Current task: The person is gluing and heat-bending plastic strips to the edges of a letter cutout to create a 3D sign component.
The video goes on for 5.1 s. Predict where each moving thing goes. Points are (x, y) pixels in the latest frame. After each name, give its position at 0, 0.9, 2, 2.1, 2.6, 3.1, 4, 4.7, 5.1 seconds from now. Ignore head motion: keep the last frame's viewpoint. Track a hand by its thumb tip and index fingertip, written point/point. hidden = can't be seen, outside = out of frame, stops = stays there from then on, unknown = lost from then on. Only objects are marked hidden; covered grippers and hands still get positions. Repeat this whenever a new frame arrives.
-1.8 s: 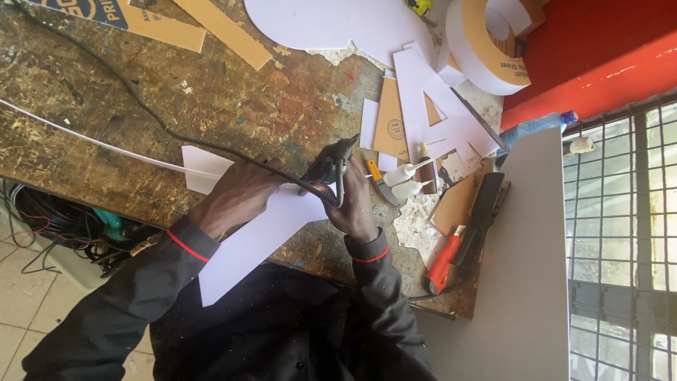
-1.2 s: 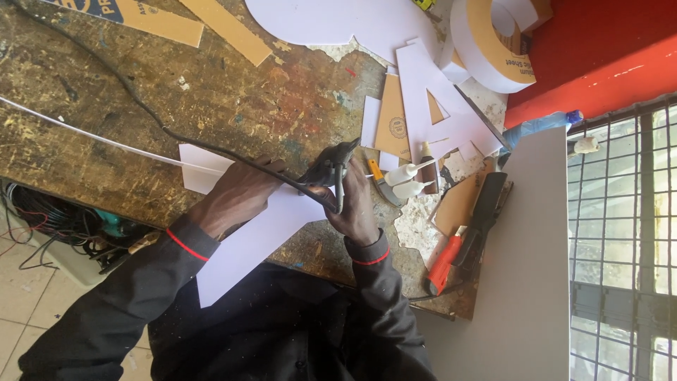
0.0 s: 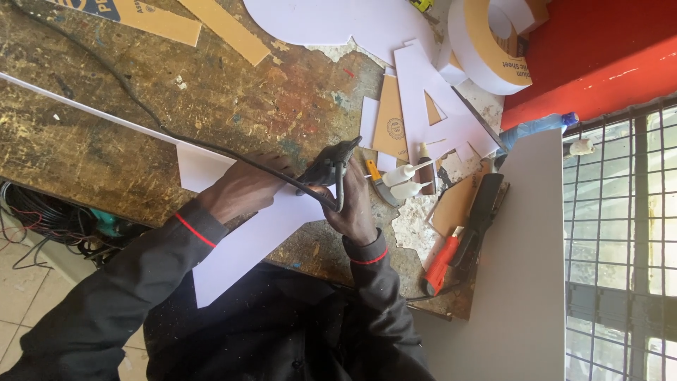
black corded hair straightener: (328, 164) (330, 189) (309, 140) (310, 142) (308, 145) (313, 149) (340, 182) (334, 172) (359, 96)
long white plastic strip: (185, 145) (216, 175) (225, 174) (225, 173) (222, 174) (222, 174) (200, 161) (187, 158) (195, 158)
left hand: (265, 187)/(287, 180) (269, 192)/(279, 193) (281, 172)/(277, 183) (282, 171)/(278, 182) (283, 172)/(276, 184) (283, 170)/(279, 183) (285, 181)/(284, 185) (278, 185)/(286, 187) (278, 180)/(287, 177)
right hand: (308, 185)/(313, 166) (304, 211)/(314, 193) (300, 194)/(324, 153) (301, 195)/(324, 155) (299, 197)/(319, 157) (303, 201)/(320, 157) (318, 200)/(321, 185) (310, 194)/(319, 177) (329, 129)/(363, 82)

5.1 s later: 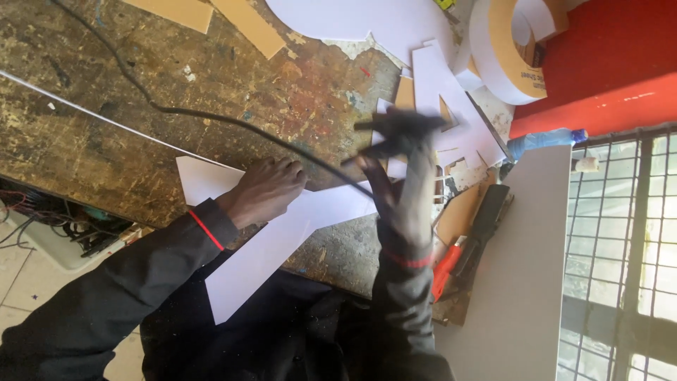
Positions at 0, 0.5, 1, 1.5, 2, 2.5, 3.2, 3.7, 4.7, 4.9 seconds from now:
black corded hair straightener: (400, 133) (294, 95) (315, 105) stops
glue bottle with long thin nozzle: (409, 185) (409, 185) (409, 185) (426, 200) (371, 257) (361, 252) (350, 242) (364, 251) (379, 249) (394, 236)
long white plastic strip: (201, 158) (213, 167) (231, 174) (220, 167) (220, 168) (216, 170) (205, 175) (208, 175) stops
left hand: (285, 183)/(295, 181) (275, 188)/(293, 183) (276, 191)/(285, 189) (275, 189)/(285, 185) (276, 188)/(281, 186) (255, 185)/(262, 180) (250, 188)/(260, 182) (259, 193)/(261, 184) (267, 228)/(259, 182) (266, 227)/(259, 182)
right hand: (353, 149)/(400, 112) (325, 132)/(330, 106) (413, 198)/(443, 192) (408, 199)/(431, 191) (357, 261)/(376, 243) (349, 254)/(366, 239) (337, 242)/(353, 229) (351, 252)/(368, 238) (371, 253)/(382, 236) (387, 242)/(400, 231)

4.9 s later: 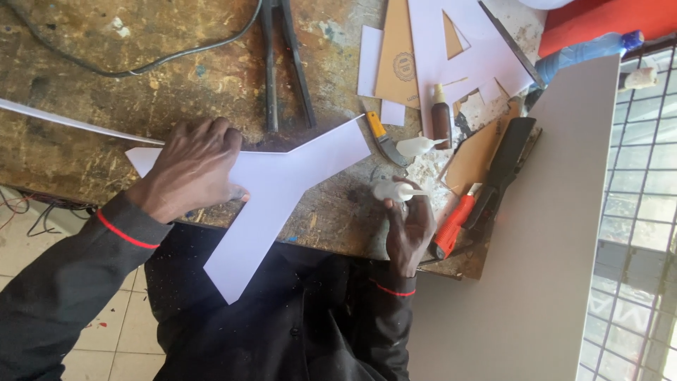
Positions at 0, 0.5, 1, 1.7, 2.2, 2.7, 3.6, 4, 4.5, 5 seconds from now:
glue bottle with long thin nozzle: (392, 192) (427, 178) stops
long white plastic strip: (175, 145) (180, 148) (178, 142) (197, 153) (213, 161) (215, 162) (210, 160) (205, 157) (195, 149) (191, 144)
left hand: (246, 195)/(232, 145) (248, 192)/(233, 148) (244, 187)/(237, 143) (225, 169)/(243, 130) (221, 163)/(227, 148) (229, 168)/(233, 145) (228, 165)/(236, 140) (221, 166)/(236, 138) (220, 153)/(234, 135) (211, 142)/(232, 136)
right hand: (383, 198)/(399, 184) (410, 201)/(433, 198) (235, 247)/(252, 188) (293, 175)/(302, 168) (303, 180)/(298, 182) (305, 186)/(296, 181) (305, 183)/(294, 182) (300, 178)/(293, 174) (297, 167)/(296, 169) (293, 161)/(296, 166)

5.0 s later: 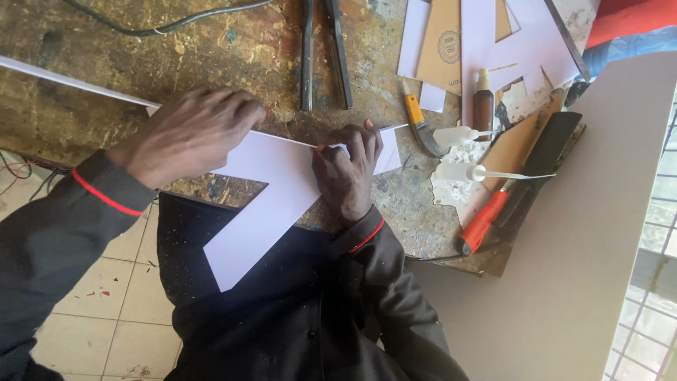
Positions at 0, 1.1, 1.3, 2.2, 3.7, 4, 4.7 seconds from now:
long white plastic strip: (212, 120) (199, 115) stops
left hand: (232, 118)/(254, 113) (222, 123)/(261, 104) (227, 122)/(261, 106) (234, 127)/(256, 112) (235, 133)/(255, 114) (237, 134)/(254, 113) (270, 133)/(253, 126)

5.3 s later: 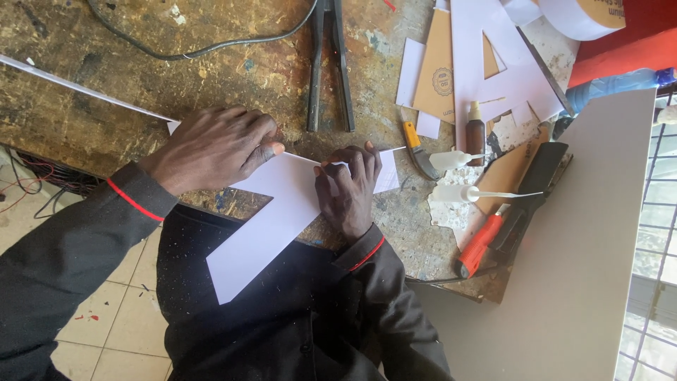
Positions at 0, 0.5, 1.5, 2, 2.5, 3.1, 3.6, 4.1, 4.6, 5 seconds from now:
long white plastic strip: (214, 132) (213, 131) (209, 130) (207, 129) (211, 131) (209, 131) (209, 131) (209, 130) (224, 136) (225, 143)
white Y-shaped letter cutout: (293, 197) (293, 196) (292, 196) (292, 195) (292, 197) (290, 196) (290, 197) (291, 197) (304, 204) (309, 206)
left hand: (278, 147)/(265, 142) (279, 147)/(266, 136) (277, 148)/(262, 131) (278, 144)/(266, 132) (278, 147)/(270, 134) (277, 148)/(268, 135) (276, 148)/(266, 132) (280, 148)/(268, 130) (292, 153)/(288, 137) (284, 160)/(284, 138)
right hand: (317, 167)/(323, 168) (316, 167)/(323, 168) (280, 117)/(288, 91) (302, 107)/(290, 103) (310, 177)/(303, 152) (306, 180)/(301, 155) (313, 180)/(303, 157) (316, 181)/(306, 158) (325, 188)/(322, 161) (327, 187)/(324, 164)

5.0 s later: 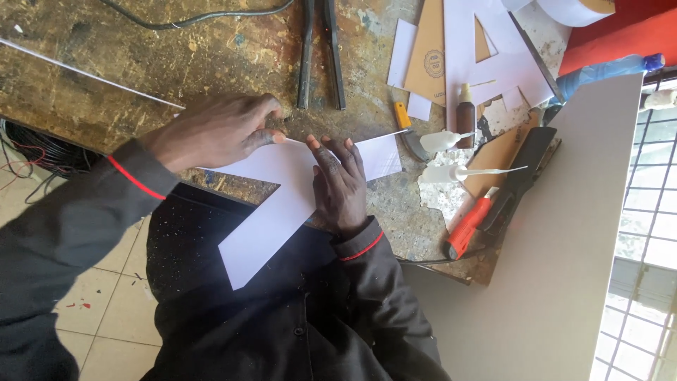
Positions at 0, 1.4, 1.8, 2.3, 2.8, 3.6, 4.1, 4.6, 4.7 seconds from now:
long white plastic strip: (214, 117) (242, 134) (243, 135) (247, 130) (247, 139) (234, 126) (222, 121) (205, 118) (206, 115)
white Y-shaped letter cutout: (298, 183) (296, 172) (297, 172) (300, 169) (301, 169) (301, 164) (302, 177) (296, 182) (297, 181)
left hand: (274, 136)/(275, 115) (247, 141)/(244, 120) (247, 138)/(243, 120) (248, 137)/(243, 120) (248, 137)/(240, 123) (245, 138)/(241, 129) (244, 132)/(236, 129) (247, 128)/(242, 120) (247, 128)/(241, 118)
right hand: (317, 165)/(313, 140) (325, 173)/(317, 155) (328, 178)/(317, 162) (347, 176)/(368, 154) (343, 174)/(342, 168) (341, 154)/(344, 148) (334, 159)/(338, 151) (275, 189)/(268, 168) (265, 189)/(260, 168)

